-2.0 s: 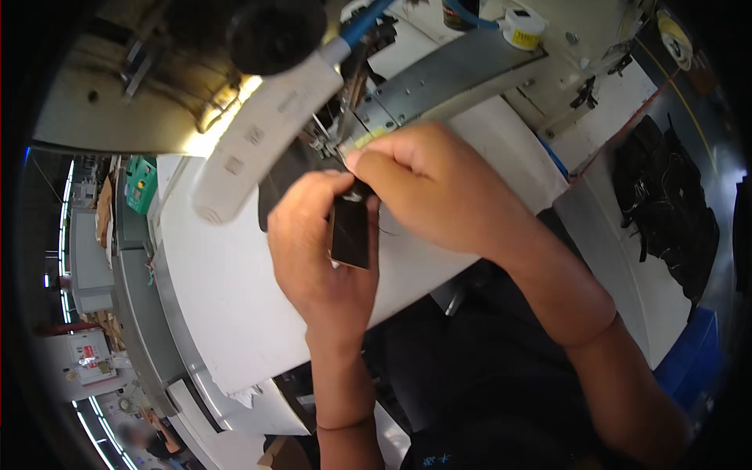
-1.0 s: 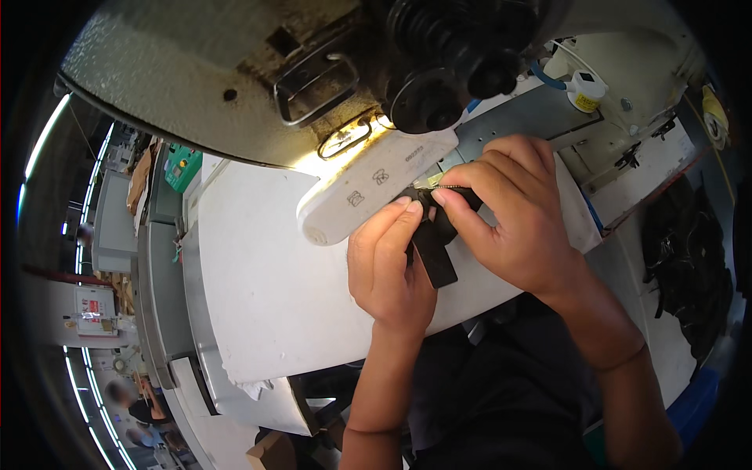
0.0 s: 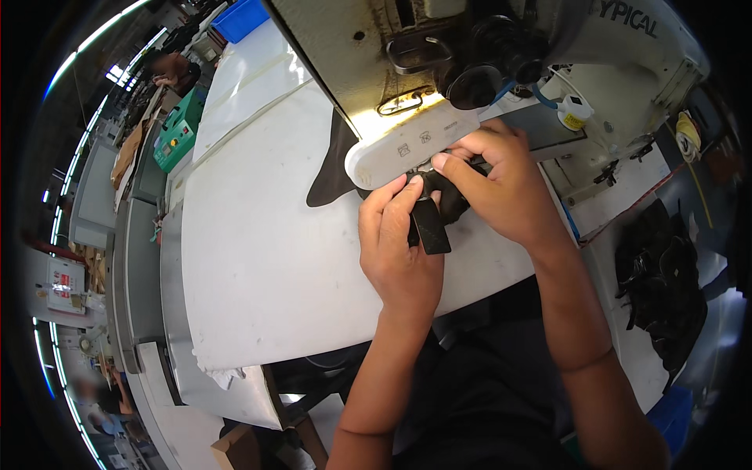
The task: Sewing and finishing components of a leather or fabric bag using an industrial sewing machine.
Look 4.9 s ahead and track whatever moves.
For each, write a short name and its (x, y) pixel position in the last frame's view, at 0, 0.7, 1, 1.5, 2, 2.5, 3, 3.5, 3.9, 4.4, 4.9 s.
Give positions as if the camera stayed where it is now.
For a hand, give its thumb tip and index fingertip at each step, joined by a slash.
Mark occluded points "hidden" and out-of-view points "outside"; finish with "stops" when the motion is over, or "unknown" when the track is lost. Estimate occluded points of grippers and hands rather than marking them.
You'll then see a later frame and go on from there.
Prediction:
dark fabric bag with metal zippers and leather pull tabs: (417, 188) (407, 186) (407, 186) (421, 187) (429, 190) (421, 197) (421, 196) (416, 196) (414, 197) (416, 194) (401, 191)
left hand: (433, 198)/(420, 178) (421, 198)/(404, 183) (421, 201)/(407, 185) (434, 199)/(418, 183) (431, 216)/(421, 179) (432, 222)/(415, 182) (431, 225)/(411, 186) (431, 227)/(409, 188) (434, 221)/(414, 184) (434, 210)/(401, 186) (376, 173)/(382, 157)
right hand: (445, 160)/(440, 157) (450, 156)/(439, 154) (465, 136)/(440, 142) (446, 173)/(463, 172) (448, 166)/(465, 165) (448, 164)/(464, 163) (445, 165)/(463, 166) (444, 162)/(462, 163) (442, 162)/(459, 162) (438, 169)/(454, 167) (425, 206)/(435, 190)

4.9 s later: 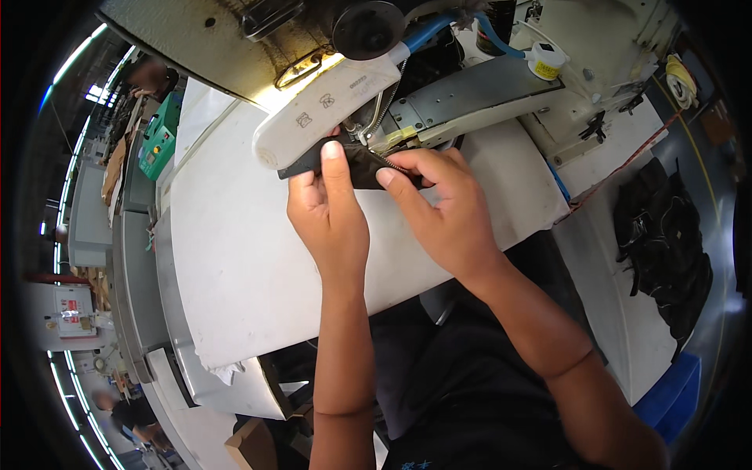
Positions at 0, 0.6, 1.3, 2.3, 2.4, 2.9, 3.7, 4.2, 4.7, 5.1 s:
left hand: (330, 149)/(337, 133) (341, 145)/(344, 132) (347, 140)/(355, 137) (339, 145)/(359, 144) (338, 147)/(358, 137) (336, 143)/(364, 154) (338, 145)/(364, 150) (333, 129)/(339, 107) (351, 158)/(339, 142) (352, 154)/(339, 127)
right hand: (386, 177)/(396, 159) (383, 161)/(397, 166) (394, 148)/(419, 157) (386, 135)/(412, 138) (387, 133)/(411, 136) (386, 131)/(407, 139) (391, 134)/(409, 143) (379, 181)/(391, 172) (382, 184)/(386, 168) (378, 184)/(381, 172)

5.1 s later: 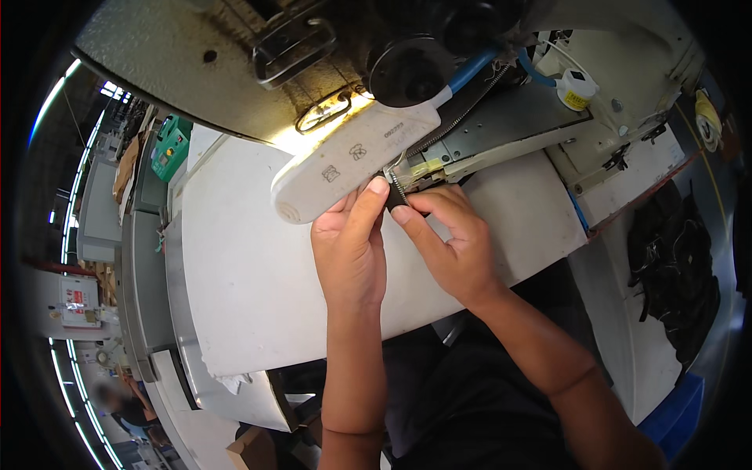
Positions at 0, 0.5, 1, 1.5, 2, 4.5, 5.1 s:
dark fabric bag with metal zippers and leather pull tabs: (390, 194) (389, 192) (388, 193) (388, 196) (383, 186) (402, 291) (400, 286)
left hand: (374, 181)/(360, 149) (376, 181)/(359, 151) (363, 174)/(358, 150) (360, 169)/(358, 143) (368, 167)/(368, 144) (400, 281)/(390, 239) (442, 315)/(414, 290)
right hand: (399, 214)/(403, 201) (397, 212)/(398, 216) (398, 201)/(399, 211) (407, 173)/(435, 233) (405, 176)/(428, 218) (436, 213)/(431, 251) (423, 245)/(428, 229)

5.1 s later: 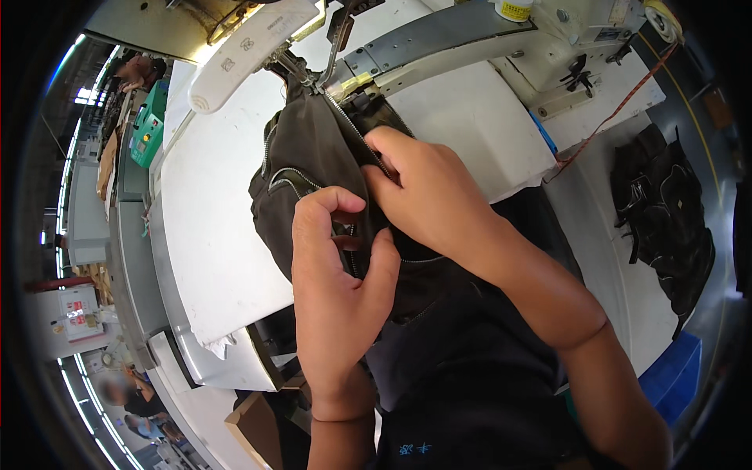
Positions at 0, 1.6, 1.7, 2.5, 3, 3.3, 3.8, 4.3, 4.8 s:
dark fabric bag with metal zippers and leather pull tabs: (347, 206) (342, 214) (342, 215) (330, 216) (335, 215) (334, 205) (333, 207) (329, 210) (321, 208)
left hand: (391, 232)/(356, 205) (426, 254)/(392, 214) (427, 255)/(393, 214) (377, 288)/(363, 252) (344, 229)/(341, 239) (299, 252)/(306, 269) (297, 253)/(306, 266) (289, 255)/(299, 269) (292, 255)/(300, 272)
right hand: (370, 166)/(376, 151) (421, 216)/(405, 206) (423, 213)/(406, 207) (386, 203)/(386, 213) (380, 215)/(387, 228) (378, 218)/(386, 236) (380, 225)/(394, 239) (375, 223)/(390, 241) (382, 221)/(397, 239)

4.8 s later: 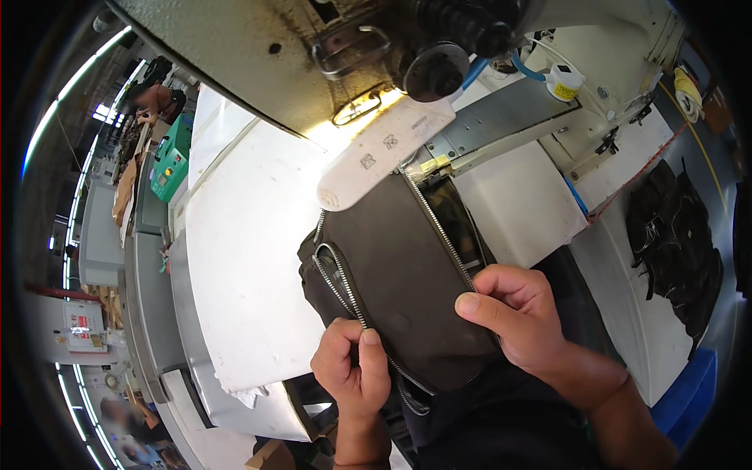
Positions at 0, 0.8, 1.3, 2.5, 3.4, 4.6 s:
dark fabric bag with metal zippers and leather pull tabs: (394, 282) (390, 268) (391, 247) (392, 244) (386, 240) (373, 225)
left hand: (362, 325)/(366, 340) (346, 271)/(351, 279) (327, 229)/(333, 241) (311, 229)/(307, 227) (425, 280)/(418, 239) (398, 215)/(397, 187)
right hand: (458, 297)/(468, 312) (432, 228)/(430, 242) (407, 187)/(404, 205) (443, 294)/(459, 276) (448, 301)/(457, 296) (418, 223)/(424, 236)

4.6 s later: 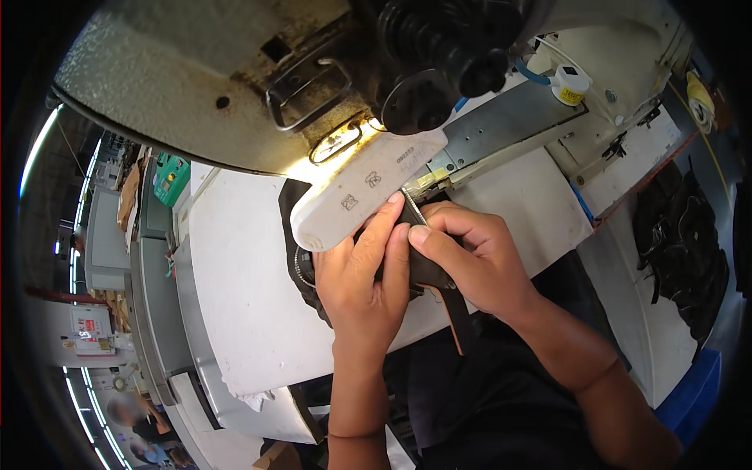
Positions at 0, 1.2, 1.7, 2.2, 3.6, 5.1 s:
dark fabric bag with metal zippers and leather pull tabs: (370, 241) (381, 217) (383, 219) (387, 225) (393, 218) (426, 224)
left hand: (396, 229)/(395, 202) (415, 254)/(394, 231) (396, 258)/(381, 237) (418, 248)/(412, 223) (414, 240)/(395, 211) (401, 198)/(398, 214)
right hand: (416, 238)/(423, 251) (436, 218)/(420, 223) (431, 225)/(426, 219) (450, 218)/(457, 216) (448, 209)/(449, 198) (437, 193)/(456, 189)

